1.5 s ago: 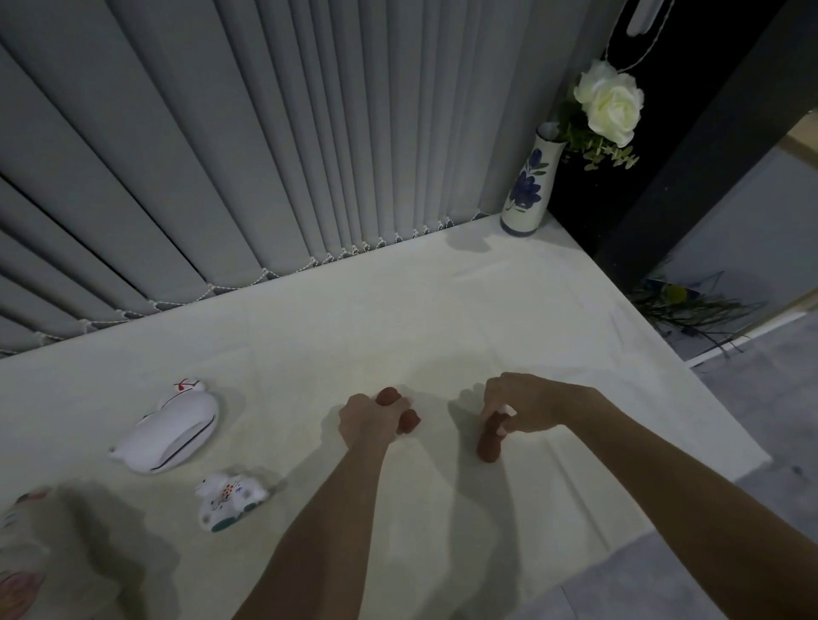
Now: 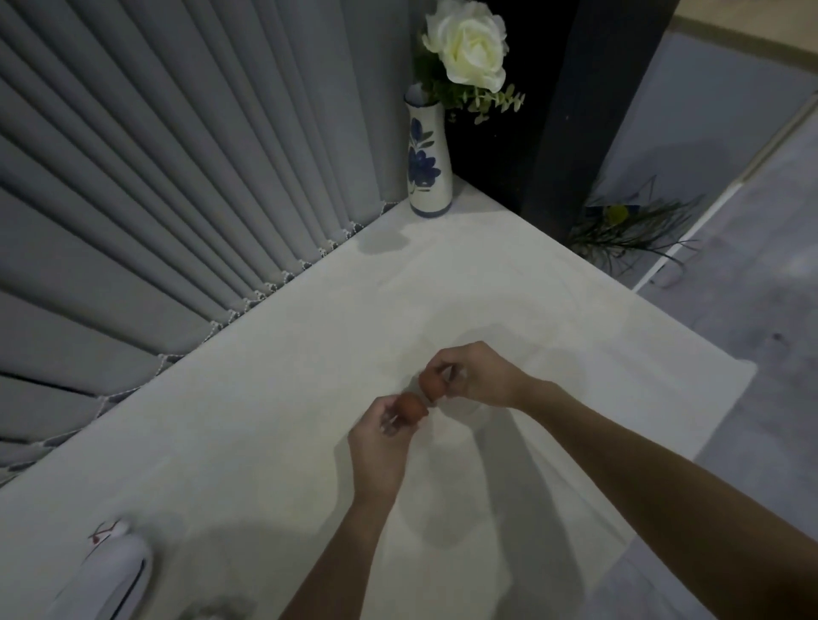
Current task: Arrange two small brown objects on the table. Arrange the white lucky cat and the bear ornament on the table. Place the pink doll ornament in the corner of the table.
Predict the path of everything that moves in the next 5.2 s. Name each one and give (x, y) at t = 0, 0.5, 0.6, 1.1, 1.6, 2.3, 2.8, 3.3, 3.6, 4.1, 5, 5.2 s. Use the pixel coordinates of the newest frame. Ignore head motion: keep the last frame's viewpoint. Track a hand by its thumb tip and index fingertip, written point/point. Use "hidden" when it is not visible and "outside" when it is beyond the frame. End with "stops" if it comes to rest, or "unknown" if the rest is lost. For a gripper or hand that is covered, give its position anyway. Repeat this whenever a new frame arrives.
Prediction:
white ceramic ornament with red lines and purple cord: (107, 578) (107, 578) (107, 578) (107, 578) (114, 582) (132, 591) (263, 527) (290, 510) (263, 528) stops
small white ceramic animal with green spots: (215, 612) (215, 612) (215, 612) (215, 612) outside outside (350, 451) stops
left hand: (415, 427)/(410, 407) (410, 432)/(388, 390) (399, 433)/(368, 389) (178, 520)/(134, 485) (86, 600)/(76, 614) outside/(97, 604) (270, 566)/(256, 497) (293, 537)/(284, 476) (272, 567)/(224, 465) outside outside outside
right hand: (445, 390)/(430, 375) (445, 403)/(421, 351) (442, 393)/(416, 332) (251, 439)/(205, 393) outside outside (363, 445)/(354, 435) (372, 442)/(350, 427) (328, 487)/(265, 410) outside/(39, 579) outside outside

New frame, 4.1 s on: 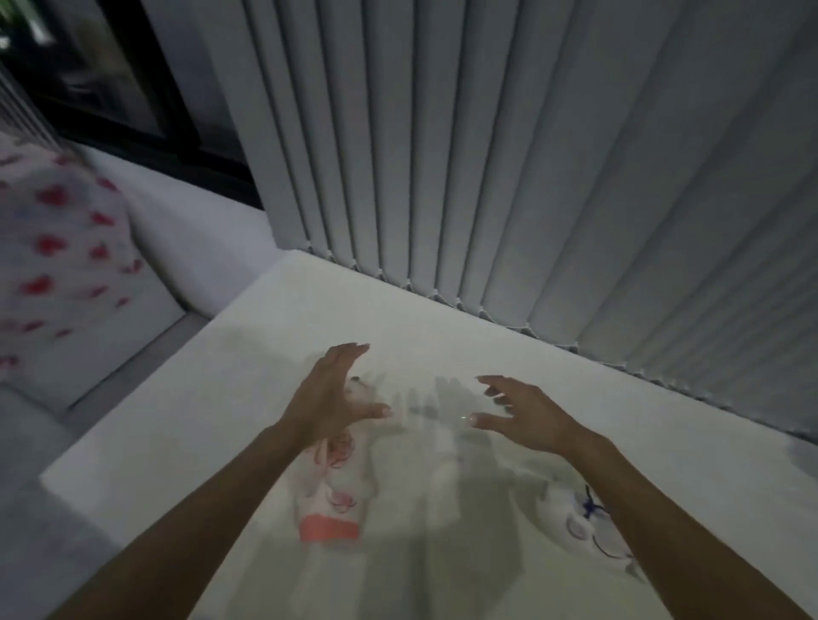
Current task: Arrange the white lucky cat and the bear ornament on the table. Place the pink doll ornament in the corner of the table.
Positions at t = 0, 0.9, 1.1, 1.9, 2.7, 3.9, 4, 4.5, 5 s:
pink ceramic doll: (334, 460) (415, 412) (468, 405) (497, 453) (522, 426) outside stops
left hand: (389, 414)/(365, 347) (407, 438)/(411, 410) (462, 456)/(460, 398) (494, 506)/(486, 417) (498, 492)/(520, 433) outside outside outside (799, 557)/(769, 442)
right hand: (465, 423)/(474, 383) (407, 402)/(422, 408) (460, 418)/(474, 393) (491, 490)/(512, 432) (522, 459)/(538, 416) outside outside outside (817, 559)/outside

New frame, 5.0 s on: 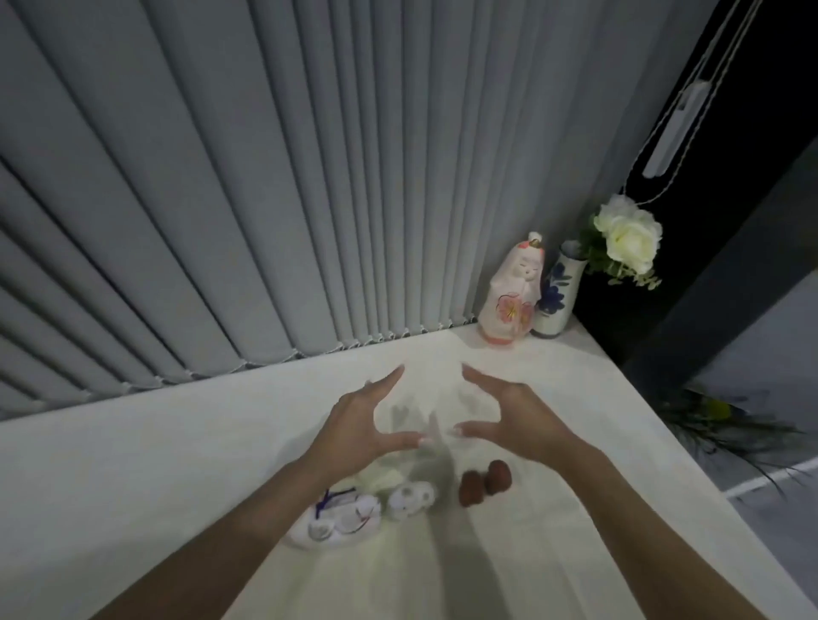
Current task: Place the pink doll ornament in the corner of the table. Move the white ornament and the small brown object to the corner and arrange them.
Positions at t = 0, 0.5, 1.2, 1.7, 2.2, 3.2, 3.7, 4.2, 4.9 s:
small brown figurine: (472, 487) (472, 487) (472, 487) hidden hidden (466, 490) (501, 427) (568, 330) (556, 345)
small brown figurine: (497, 477) (497, 477) (497, 477) hidden hidden (497, 476) (547, 405) (599, 331) (582, 347)
white ceramic ornament with red lines and purple cord: (336, 519) (351, 517) (440, 354) (465, 348) (464, 347) (455, 343) stops
small white ceramic animal with green spots: (410, 499) (400, 505) (492, 360) (503, 366) stops
left hand: (431, 441)/(401, 361) (334, 553)/(348, 493) (426, 371)/(442, 349) (448, 356)/(472, 341) (449, 357)/(474, 330) (476, 525)/(468, 473) (500, 448)/(513, 432) (566, 340)/(569, 327) (554, 358)/(554, 339)
right hand: (450, 430)/(460, 361) (407, 516)/(401, 497) (492, 364)/(493, 347) (508, 366)/(508, 353) (503, 365)/(500, 340) (511, 505)/(488, 452) (541, 425)/(537, 390) (592, 350)/(592, 324) (579, 361)/(577, 339)

